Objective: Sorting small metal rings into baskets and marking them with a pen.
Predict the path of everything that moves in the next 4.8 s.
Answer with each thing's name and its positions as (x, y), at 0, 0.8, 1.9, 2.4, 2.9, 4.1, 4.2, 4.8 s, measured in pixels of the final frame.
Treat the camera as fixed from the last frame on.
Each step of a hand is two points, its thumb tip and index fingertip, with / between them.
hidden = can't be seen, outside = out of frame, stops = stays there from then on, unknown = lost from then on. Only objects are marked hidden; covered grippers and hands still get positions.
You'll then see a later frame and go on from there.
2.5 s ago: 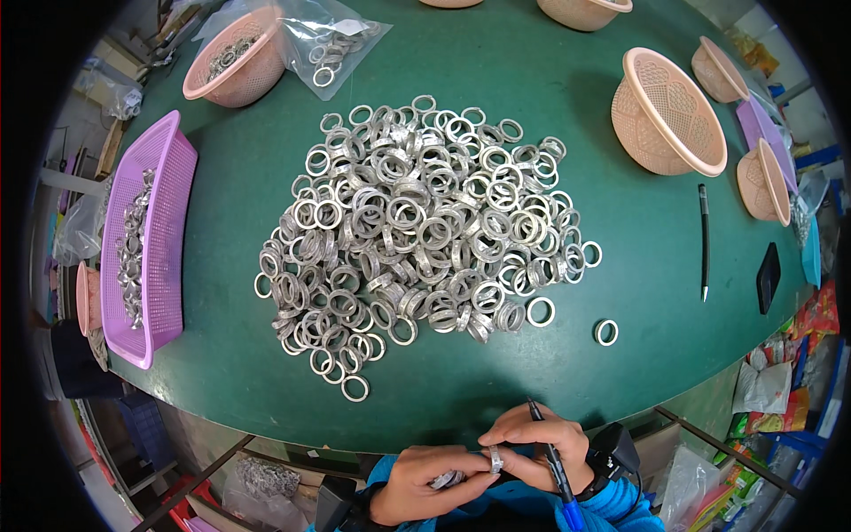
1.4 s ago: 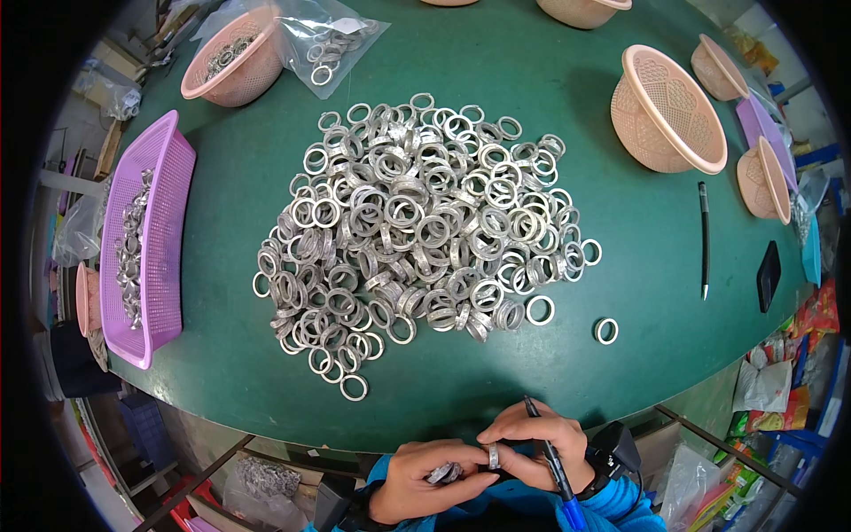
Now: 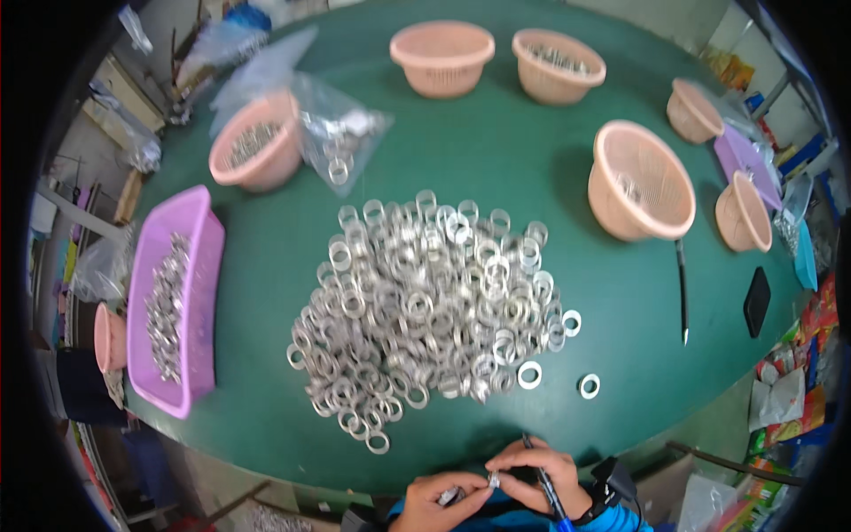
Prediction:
blue-capped marker pen: (548, 487) (474, 92) (342, 324) (566, 359) (628, 328) stops
round pink plastic basket: (441, 57) (454, 47) (262, 266) (249, 264) stops
silver metal ring: (493, 480) hidden hidden (257, 286) stops
small bunch of silver rings: (449, 496) hidden (253, 465) (380, 467) (509, 441) (512, 488) (511, 488) (506, 496)
silver metal ring: (589, 386) (589, 386) (589, 386) (589, 386) (600, 394) (527, 493) (525, 494) (520, 500)
left hand: (487, 490)/(486, 481) (399, 459)/(398, 456) (263, 445)/(274, 445) (358, 474)/(378, 457) (502, 427)/(527, 427) (500, 504)/(513, 463) (502, 507)/(514, 464) (510, 504)/(518, 476)
right hand: (497, 474)/(505, 454) (470, 78)/(467, 51) (328, 314)/(302, 310) (566, 324)/(588, 307) (605, 397)/(616, 385) (500, 500)/(505, 488) (502, 498)/(505, 488) (503, 520)/(493, 500)

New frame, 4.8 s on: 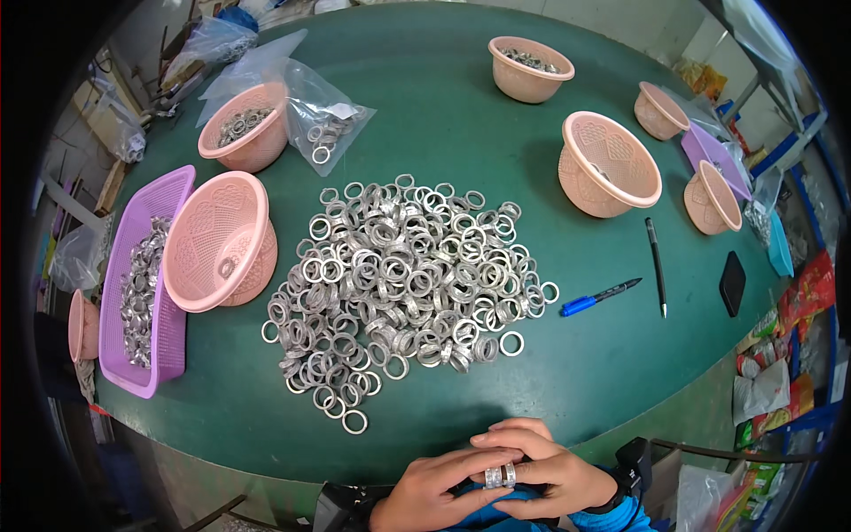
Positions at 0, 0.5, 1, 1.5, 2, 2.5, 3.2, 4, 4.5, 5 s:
left hand: (499, 487)/(504, 454) (487, 474)/(501, 442) (489, 517)/(497, 446) (503, 498)/(512, 460) (492, 478)/(500, 438) (494, 502)/(503, 447) (501, 497)/(512, 462) (493, 484)/(507, 442) (497, 487)/(511, 445) (500, 501)/(508, 453)
right hand: (494, 504)/(480, 480) (490, 495)/(488, 470) (494, 493)/(494, 484) (494, 490)/(492, 481) (488, 505)/(483, 477) (486, 500)/(488, 483) (499, 485)/(495, 479) (494, 507)/(489, 474) (492, 497)/(491, 477) (500, 490)/(500, 486)

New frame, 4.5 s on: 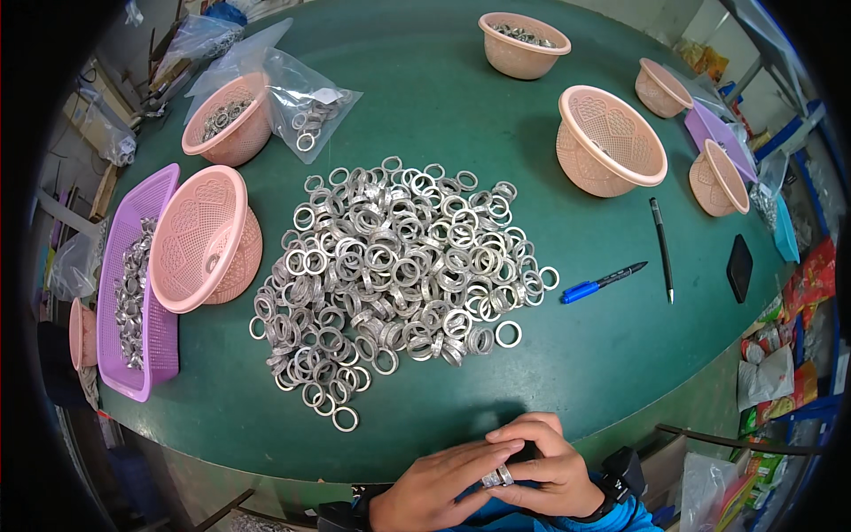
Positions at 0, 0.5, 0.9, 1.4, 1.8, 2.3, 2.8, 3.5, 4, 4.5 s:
small bunch of silver rings: (492, 477) (490, 482) (493, 475) (599, 320) hidden hidden hidden hidden hidden hidden
silver metal ring: (505, 473) (503, 482) (503, 472) (607, 318) hidden hidden hidden hidden hidden hidden
stack of four silver rings: hidden hidden hidden hidden hidden (483, 338) (511, 333) (495, 354) (492, 462) (498, 475)
left hand: (494, 486)/(506, 445) (497, 500)/(506, 450) (500, 486)/(508, 449) (505, 488)/(504, 457) (466, 460)/(466, 446) (467, 457)/(466, 445) (466, 460)/(464, 449) (465, 459)/(463, 446) (475, 475)/(477, 434) (482, 498)/(481, 453)
right hand: (488, 497)/(487, 477) (497, 489)/(496, 485) (507, 474)/(506, 463) (618, 288)/(599, 297) (575, 256)/(574, 246) (493, 359)/(500, 344) (507, 355)/(512, 338) (496, 379)/(499, 365) (487, 480)/(479, 467) (482, 499)/(477, 476)

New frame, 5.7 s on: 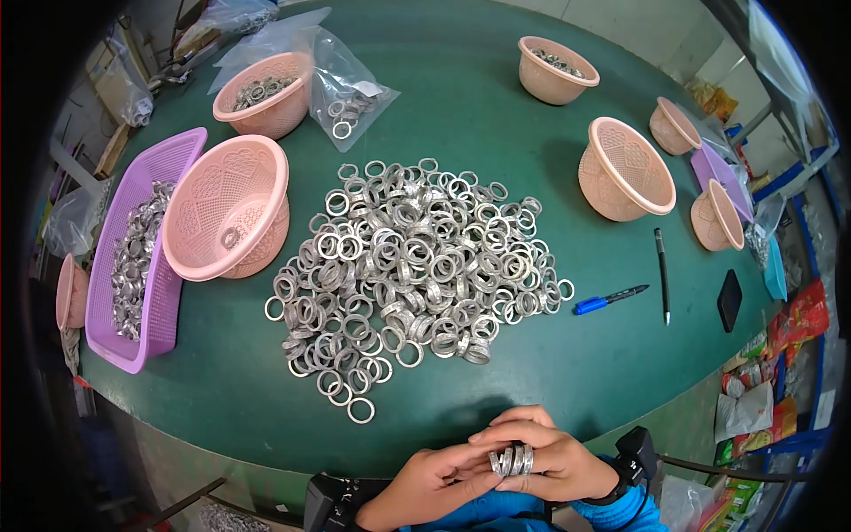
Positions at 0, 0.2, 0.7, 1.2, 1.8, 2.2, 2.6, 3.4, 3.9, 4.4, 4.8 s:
stack of four silver rings: (512, 460) (515, 465) (516, 464) (503, 468) (473, 460) (473, 461) (469, 460) (479, 456) stops
left hand: (484, 474)/(494, 446) (486, 488)/(492, 443) (483, 484)/(494, 441) (503, 504)/(502, 443) (500, 474)/(504, 444) stops
right hand: (499, 492)/(485, 469) (500, 490)/(486, 469) (499, 495)/(487, 471) (500, 478)/(481, 473) (631, 484)/(623, 456) (767, 496)/(782, 465) (763, 480)/(774, 447) (763, 472)/(774, 438) (760, 479)/(774, 449) (756, 487)/(770, 457) (758, 491)/(772, 465)

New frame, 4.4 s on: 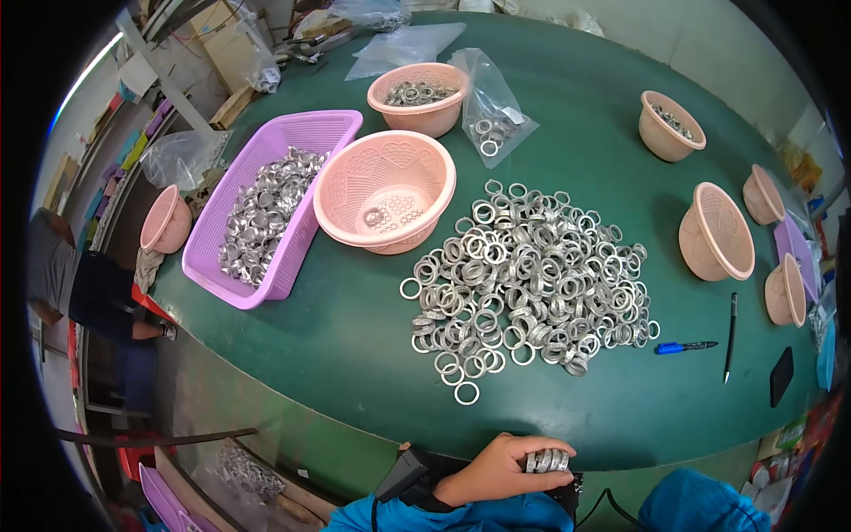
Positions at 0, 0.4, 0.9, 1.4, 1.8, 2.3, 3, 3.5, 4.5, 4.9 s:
stack of four silver rings: (547, 460) (545, 460) (539, 462) (532, 464) (537, 473) (541, 474) (541, 471) (545, 480) (551, 484) (548, 487)
left hand: (559, 479)/(573, 452) (557, 478)/(570, 453) (556, 479)/(571, 452) (550, 482)/(564, 451) (557, 487)/(563, 448) (557, 502)/(566, 456) (561, 498)/(567, 454) (560, 504)/(568, 460) (547, 495)/(578, 437) (548, 502)/(574, 425)

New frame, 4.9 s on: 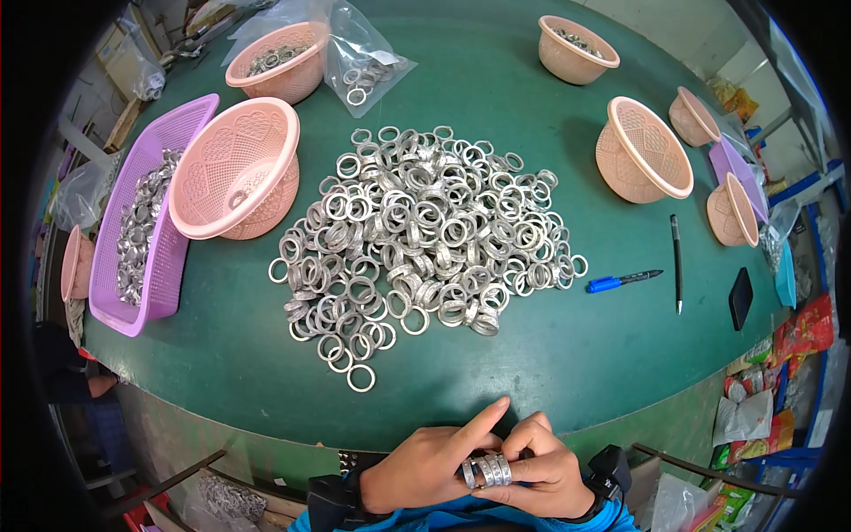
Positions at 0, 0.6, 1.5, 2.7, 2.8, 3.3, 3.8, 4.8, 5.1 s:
blue-capped marker pen: (625, 281) (625, 281) (625, 281) (625, 281) (625, 281) (625, 281) (625, 281) (624, 281) (663, 402)
stack of four silver rings: (488, 471) (491, 481) (486, 494) (495, 491) (494, 490) (498, 491) (493, 484) (473, 435) (470, 438)
left hand: (496, 484)/(500, 398) (495, 525)/(512, 444) (500, 527)/(509, 468) (517, 503)/(514, 461) (517, 500)/(514, 460) (521, 494)/(520, 456) (516, 495)/(515, 454) (493, 442)/(476, 419) (489, 442)/(473, 419)
right hand: (475, 499)/(477, 474) (481, 493)/(491, 484) (501, 493)/(496, 496) (494, 486)/(500, 482) (490, 484)/(499, 481) (495, 485)/(494, 476) (498, 479)/(505, 476) (644, 291)/(636, 271) (628, 393)/(630, 375)

